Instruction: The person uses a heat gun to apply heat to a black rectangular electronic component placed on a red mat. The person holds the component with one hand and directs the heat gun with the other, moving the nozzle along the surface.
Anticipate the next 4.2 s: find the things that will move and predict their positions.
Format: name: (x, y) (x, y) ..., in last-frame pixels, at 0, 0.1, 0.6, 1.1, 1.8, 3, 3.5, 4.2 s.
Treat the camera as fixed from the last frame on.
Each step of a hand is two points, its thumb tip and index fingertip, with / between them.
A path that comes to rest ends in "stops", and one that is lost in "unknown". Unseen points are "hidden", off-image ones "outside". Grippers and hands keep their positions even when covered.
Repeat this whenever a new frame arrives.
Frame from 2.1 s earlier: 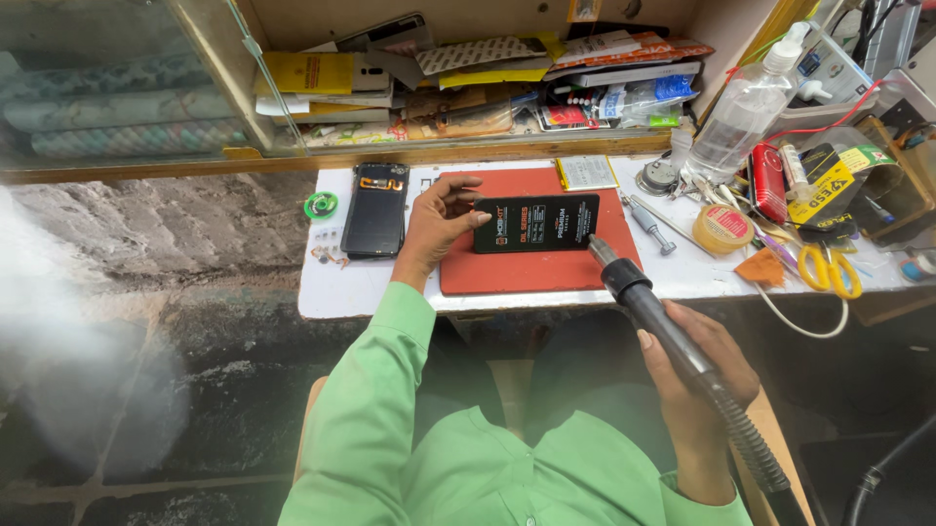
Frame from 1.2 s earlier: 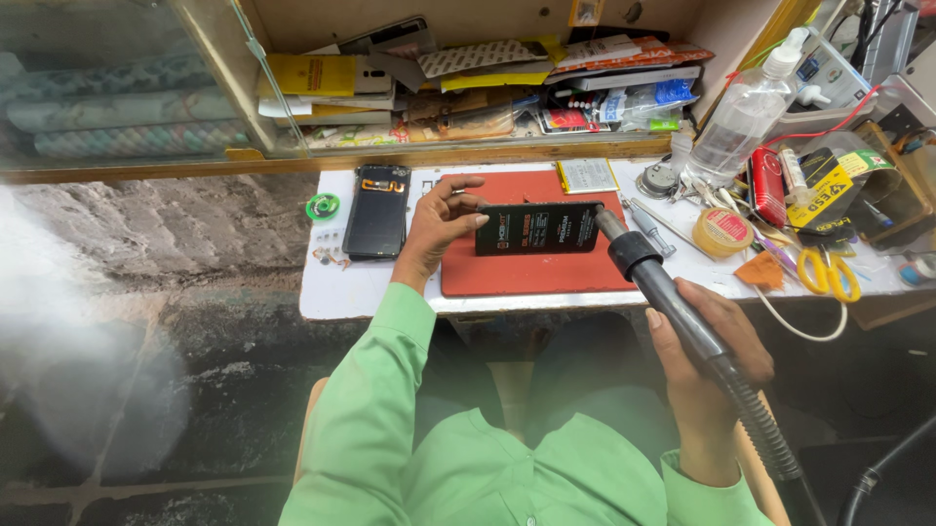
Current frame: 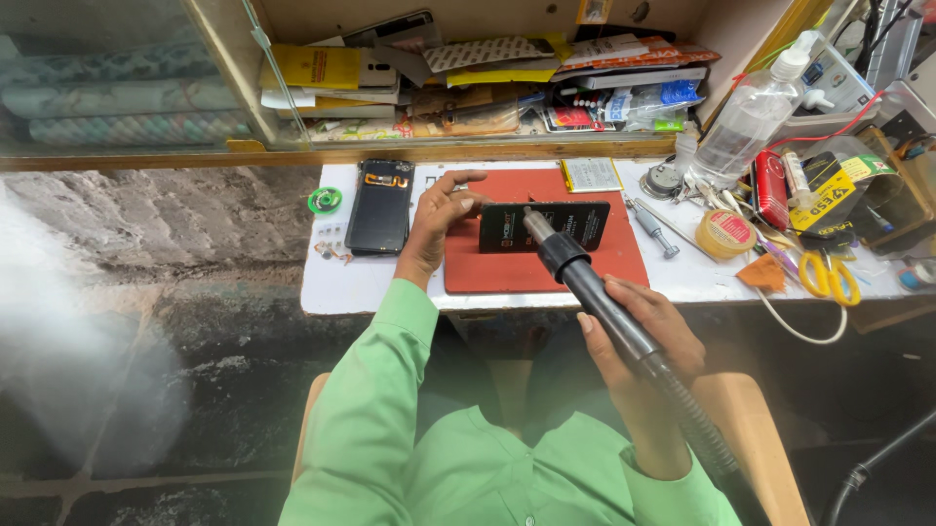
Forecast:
black heat gun with hose: (603, 307) (594, 306) (598, 307) (568, 307) (562, 318) (559, 330) (557, 333) (555, 340)
right hand: (587, 316)/(612, 282) (578, 316)/(603, 282) (583, 316)/(609, 282) (551, 317)/(574, 281) (545, 328)/(568, 290) (542, 342)/(562, 303) (542, 344)/(561, 306) (540, 351)/(560, 314)

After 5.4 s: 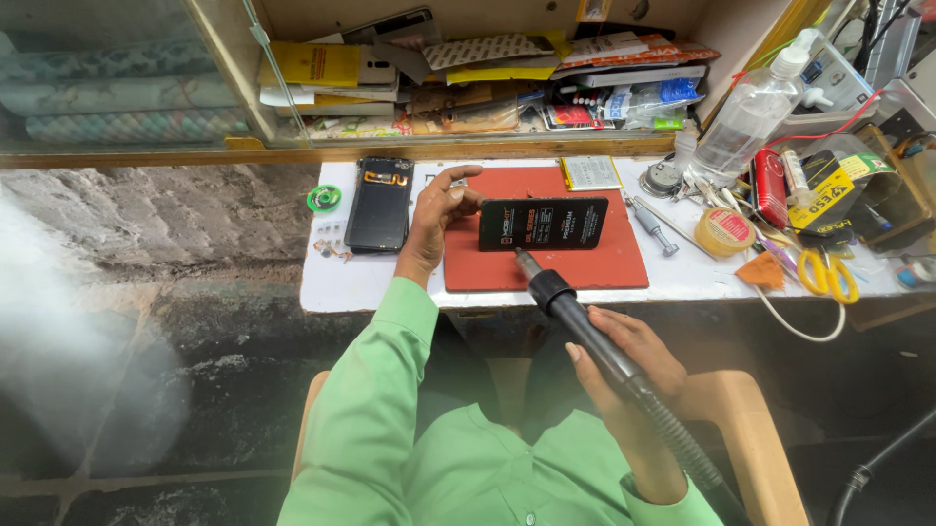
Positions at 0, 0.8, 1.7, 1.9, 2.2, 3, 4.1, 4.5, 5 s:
black heat gun with hose: (588, 336) (585, 337) (610, 337) (585, 341) (570, 343) (603, 343) (628, 348) (662, 344) (681, 340)
left hand: (457, 192)/(476, 170) (490, 215)/(484, 173) (499, 225)/(498, 189) (493, 211)/(496, 189) (490, 209)/(494, 187) (491, 219)/(492, 184) (490, 220)/(491, 184) (491, 224)/(493, 184) (492, 229)/(491, 174)
right hand: (574, 344)/(596, 311) (574, 348)/(596, 315) (597, 348)/(620, 315) (573, 349)/(595, 318) (557, 353)/(576, 319) (587, 351)/(611, 322) (613, 359)/(637, 331) (646, 356)/(675, 328) (668, 350)/(692, 324)

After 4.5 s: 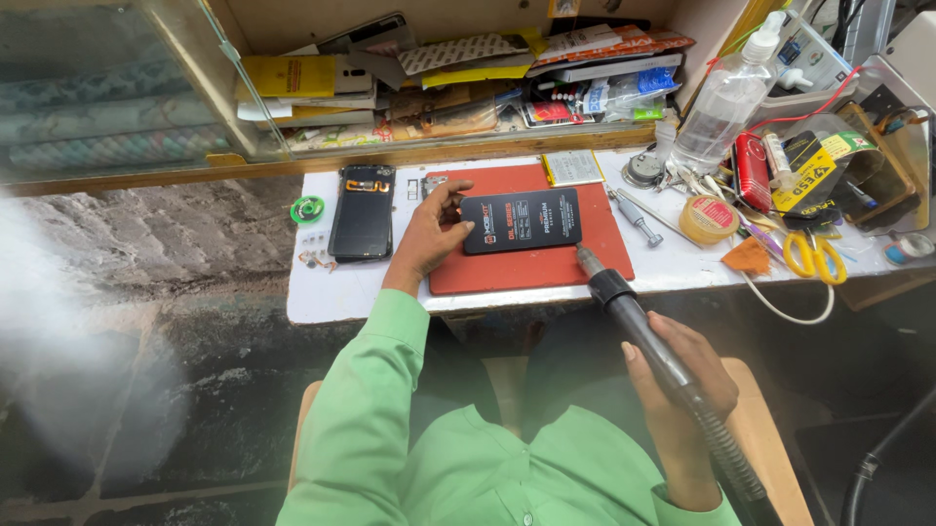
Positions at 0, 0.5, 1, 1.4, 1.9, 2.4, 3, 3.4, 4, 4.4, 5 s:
black heat gun with hose: (643, 336) (664, 331) (676, 323) (676, 320) (681, 316) (683, 310) (688, 294) (683, 292) (652, 294) (638, 295) (614, 295)
right hand: (629, 349)/(655, 319) (651, 342)/(674, 314) (664, 329)/(685, 304) (667, 330)/(687, 304) (670, 325)/(690, 299) (671, 319)/(692, 293) (676, 305)/(701, 276) (669, 303)/(694, 276) (638, 302)/(664, 270) (624, 304)/(649, 269) (602, 307)/(622, 273)

